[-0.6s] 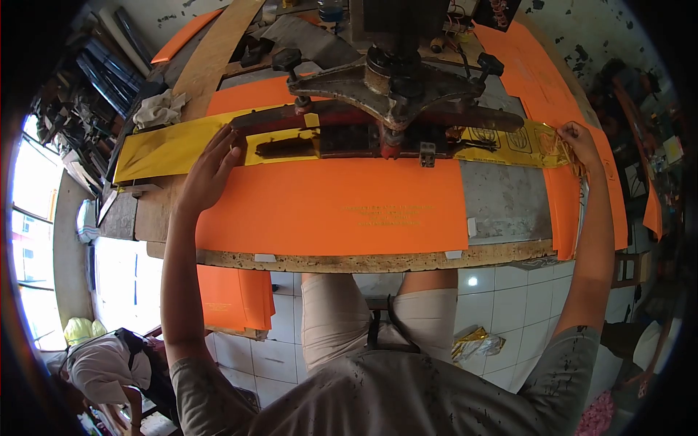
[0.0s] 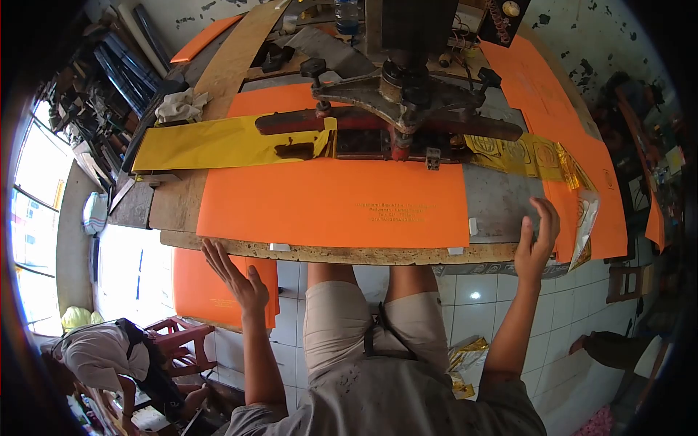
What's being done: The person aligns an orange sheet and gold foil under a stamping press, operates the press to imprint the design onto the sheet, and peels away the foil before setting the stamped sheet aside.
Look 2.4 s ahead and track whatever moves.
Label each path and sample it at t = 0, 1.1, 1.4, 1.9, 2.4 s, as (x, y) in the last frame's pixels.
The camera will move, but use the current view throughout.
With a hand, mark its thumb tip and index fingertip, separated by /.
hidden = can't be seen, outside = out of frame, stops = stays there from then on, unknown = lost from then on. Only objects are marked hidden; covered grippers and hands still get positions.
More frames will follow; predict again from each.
gold foil strip: (322, 142) (322, 142) (362, 146) (365, 162) (361, 236)
left hand: (250, 265)/(216, 242) (249, 267)/(218, 249) (247, 282)/(218, 261) (318, 313)/(321, 298) (415, 330)/(418, 284)
right hand: (524, 217)/(531, 201) (501, 212)/(509, 188) (497, 193)/(501, 173) (489, 241)/(489, 221) (425, 379)/(427, 357)

